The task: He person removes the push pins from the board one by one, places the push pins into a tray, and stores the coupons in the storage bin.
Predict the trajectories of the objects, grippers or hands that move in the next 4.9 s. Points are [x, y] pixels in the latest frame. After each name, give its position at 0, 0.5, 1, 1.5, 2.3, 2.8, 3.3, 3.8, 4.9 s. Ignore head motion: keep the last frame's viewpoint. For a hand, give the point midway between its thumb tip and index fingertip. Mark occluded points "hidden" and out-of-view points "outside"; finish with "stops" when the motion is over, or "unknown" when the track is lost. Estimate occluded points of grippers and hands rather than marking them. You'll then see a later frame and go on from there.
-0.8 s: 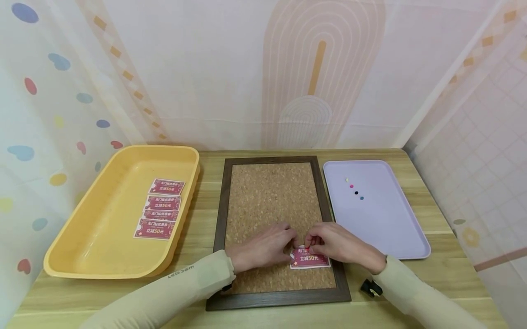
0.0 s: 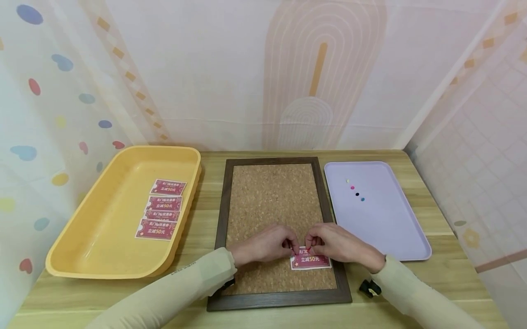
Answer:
red paper coupon: [310, 259] [310, 259] [310, 259] [310, 259] [310, 259] [310, 259] [311, 258] [311, 258] [290, 239]
small push pin: [309, 249] [309, 249] [308, 250] [309, 249] [308, 248] [308, 249] [309, 249] [316, 235] [330, 207]
left hand: [282, 252] [282, 252] [283, 252] [282, 252] [283, 252] [284, 251] [284, 248] [285, 247] [266, 225]
right hand: [297, 249] [298, 249] [297, 249] [297, 249] [298, 248] [298, 250] [299, 250] [305, 232] [317, 208]

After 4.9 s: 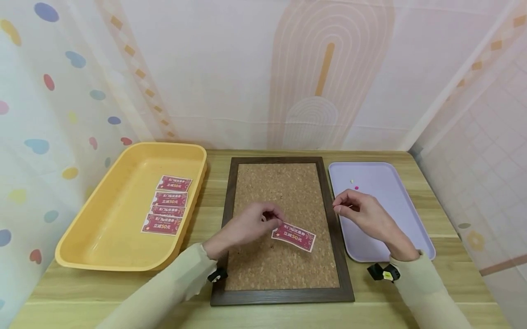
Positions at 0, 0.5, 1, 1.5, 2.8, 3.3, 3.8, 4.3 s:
red paper coupon: [294, 237] [278, 224] [255, 210] [227, 204] [161, 205] [158, 214] [158, 222] [161, 224]
small push pin: [334, 207] [338, 202] [348, 198] [355, 194] [366, 188] [363, 193] [360, 200] [358, 201]
left hand: [270, 222] [255, 209] [231, 196] [203, 192] [139, 196] [136, 204] [138, 210] [141, 214]
right hand: [321, 207] [326, 203] [335, 198] [343, 195] [354, 188] [351, 194] [347, 199] [345, 200]

